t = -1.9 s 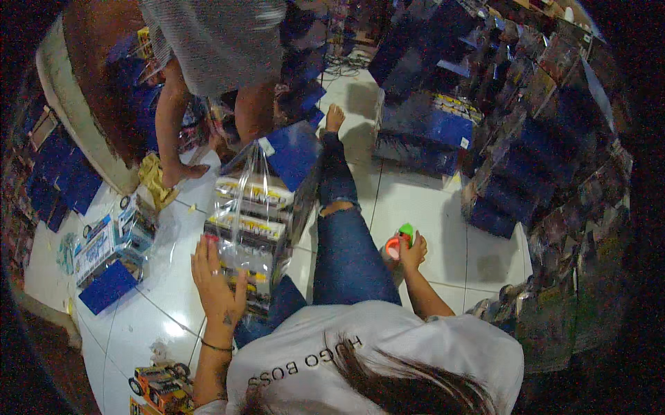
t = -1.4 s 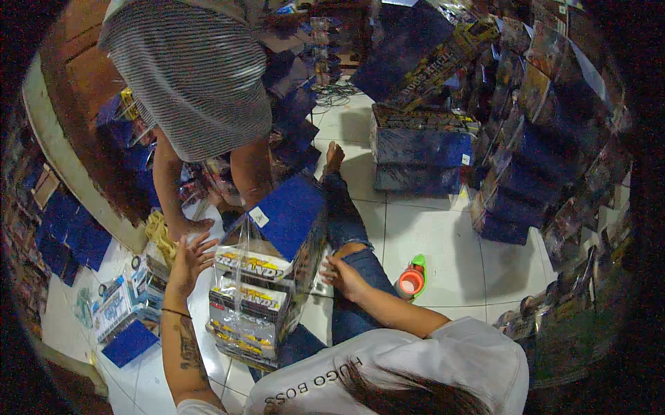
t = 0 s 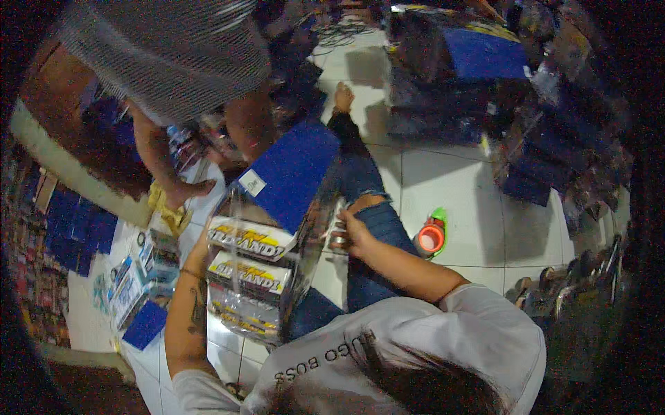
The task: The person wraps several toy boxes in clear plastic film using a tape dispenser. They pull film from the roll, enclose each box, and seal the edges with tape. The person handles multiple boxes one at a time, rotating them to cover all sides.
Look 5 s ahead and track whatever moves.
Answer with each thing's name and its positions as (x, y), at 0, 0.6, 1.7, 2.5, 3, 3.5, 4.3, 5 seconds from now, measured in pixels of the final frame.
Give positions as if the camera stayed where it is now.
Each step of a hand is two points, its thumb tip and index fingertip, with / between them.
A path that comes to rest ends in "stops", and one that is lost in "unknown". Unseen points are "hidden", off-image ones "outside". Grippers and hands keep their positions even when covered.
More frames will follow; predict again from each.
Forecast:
black toy truck with blue top, wrapped in plastic: (272, 228) (307, 227) (400, 140) (338, 132) (358, 138) (445, 123) (524, 44) (442, 21)
left hand: (212, 213)/(231, 212) (294, 179)/(298, 170) (322, 175)/(309, 147) (283, 225)/(277, 201) (299, 241)/(297, 201) (374, 204)/(397, 176) (460, 5)/(478, 9) (351, 11)/(366, 9)
right hand: (337, 210)/(333, 218) (346, 198)/(317, 206) (492, 119)/(466, 107) (412, 52)/(423, 68) (477, 192)/(464, 162) (535, 264)/(546, 222) (584, 193)/(602, 137) (548, 58)/(532, 51)

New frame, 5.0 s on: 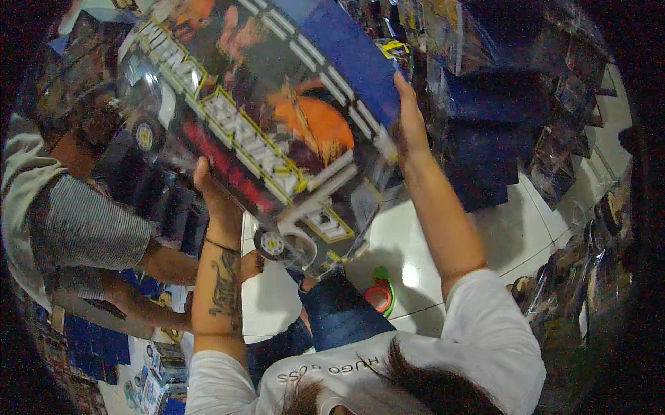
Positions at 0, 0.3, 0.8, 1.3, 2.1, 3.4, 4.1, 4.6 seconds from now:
black toy truck with blue top, wrapped in plastic: (265, 119) (215, 203) (202, 278) (138, 222) (274, 43) hidden hidden hidden
white and light-blue toy truck in clear plastic: (164, 382) (164, 382) (164, 382) (164, 382) (164, 382) (164, 382) (161, 382) (154, 390)
left hand: (190, 161)/(212, 138) (190, 266)/(218, 229) (193, 293)/(220, 258) (172, 277)/(199, 241) (308, 40)/(329, 31) (192, 385)/(192, 395) (164, 390)/(184, 414) (146, 402)/(154, 412)
right hand: (402, 72)/(395, 67) (346, 270)/(346, 217) (296, 329)/(292, 251) (288, 321)/(283, 201) outside (287, 262)/(279, 243) (152, 363)/(147, 346) (152, 367)/(154, 368)

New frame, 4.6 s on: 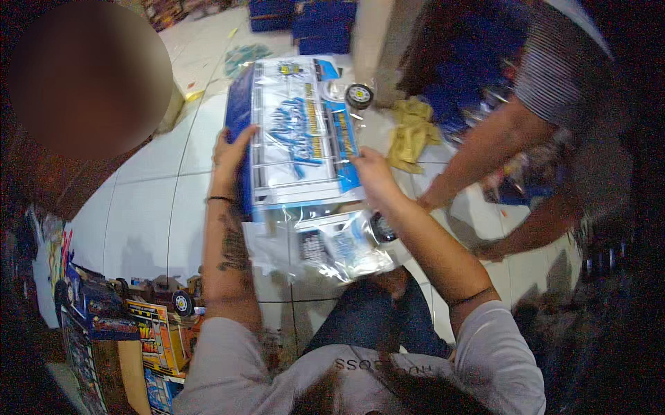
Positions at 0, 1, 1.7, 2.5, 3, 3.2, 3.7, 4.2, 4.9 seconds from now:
white and light-blue toy truck in clear plastic: (301, 161) (485, 412) (440, 359) (517, 392) (528, 392) (544, 397) (532, 404) (524, 336) (507, 284)
left hand: (251, 128)/(228, 129) (491, 347)/(480, 334) (291, 317)/(286, 315) (467, 226)/(441, 209) (433, 240)/(420, 235) (504, 322)/(539, 250) (553, 310)/(546, 297) (489, 169)/(484, 174) (413, 151)/(428, 158)
right hand: (346, 158)/(342, 156) outside/(440, 405) outside unknown

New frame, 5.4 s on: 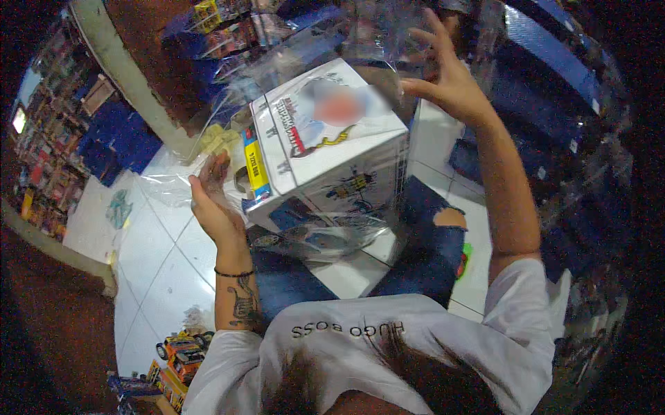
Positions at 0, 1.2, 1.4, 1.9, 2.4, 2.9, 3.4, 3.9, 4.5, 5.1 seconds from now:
white and light-blue toy truck in clear plastic: (324, 161) (355, 179) (350, 193) (355, 172) (334, 195) (336, 200) (329, 205) (332, 191) (318, 174) (289, 176)
green and orange tape dispenser: (463, 260) (463, 260) (463, 260) (463, 260) (479, 262) (319, 70) (288, 106) (428, 339) (459, 256) hidden
left hand: (189, 177)/(212, 155) (424, 202)/(365, 124) (412, 196)/(342, 120) (389, 206)/(342, 157) (396, 244)/(358, 186) (402, 245)/(371, 189) (396, 233)/(363, 181) (370, 218)/(345, 180) (352, 297)/(391, 245) (252, 76)/(221, 68)
right hand: (404, 85)/(421, 23) (387, 105)/(366, 87) (390, 114)/(360, 100) (470, 126)/(470, 98) (482, 244)/(473, 246) (336, 18)/(348, 5) (349, 60)/(371, 37) (485, 339)/(498, 281) (463, 253)/(473, 249) (333, 282)/(364, 252)

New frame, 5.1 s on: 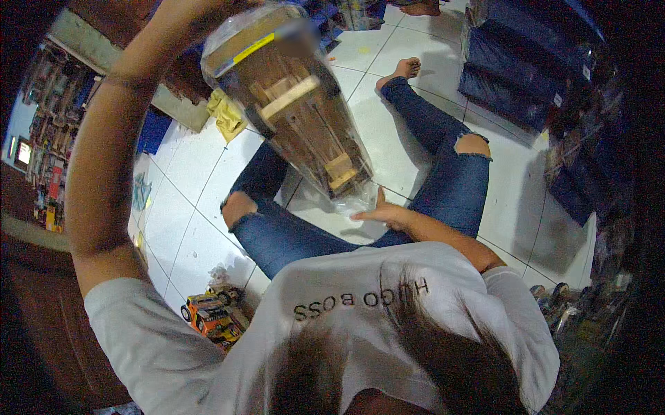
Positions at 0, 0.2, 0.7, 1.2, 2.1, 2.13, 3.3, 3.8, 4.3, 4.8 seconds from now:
white and light-blue toy truck in clear plastic: (291, 104) (275, 90) (310, 94) (354, 133) (352, 135) (353, 135) (351, 140) (357, 137) (353, 133) (349, 137)
green and orange tape dispenser: hidden hidden hidden hidden (466, 156) (466, 156) (466, 156) (466, 156) (510, 159) (343, 72)
left hand: (238, 16)/(209, 17) outside (145, 81)/(137, 103) (198, 158)/(203, 181) (364, 113)/(357, 110) (364, 113)/(357, 112) (357, 105)/(352, 99) (361, 112)/(352, 116) (361, 110)/(357, 113) (363, 114)/(366, 113)
right hand: (352, 214)/(382, 182) (371, 189)/(383, 181) (455, 53)/(451, 52) (428, 26)/(435, 8) (369, 111)/(371, 105) (371, 112)/(371, 105) (362, 113)/(361, 104) (437, 88)/(443, 67) (518, 151)/(508, 149) (354, 51)/(353, 49)

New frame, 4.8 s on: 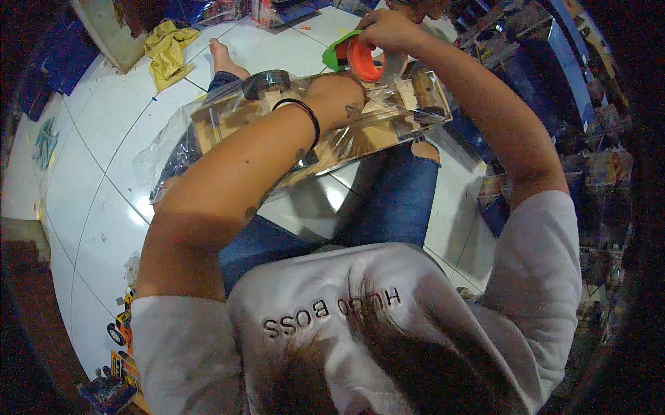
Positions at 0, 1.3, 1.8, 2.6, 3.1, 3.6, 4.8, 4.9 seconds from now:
white and light-blue toy truck in clear plastic: (322, 127) (327, 129) (324, 118) (351, 150) (359, 175) (373, 192) (376, 200) (373, 207)
green and orange tape dispenser: (355, 56) (445, 187) (427, 185) (427, 185) (427, 185) (427, 185) (461, 93) (426, 107)
left hand: (349, 107)/(348, 105) (335, 105)/(333, 102) (350, 80)/(327, 94) (268, 94)/(301, 78) (288, 30)/outside (363, 44)/(364, 27) (375, 230)/(387, 182) (375, 228)/(387, 181)
right hand: (367, 36)/(362, 32) (445, 198)/(458, 189) (325, 165)/(384, 135) (399, 57)/(381, 52) outside (417, 50)/(407, 34) (502, 130)/(524, 86) (480, 135)/(495, 82)

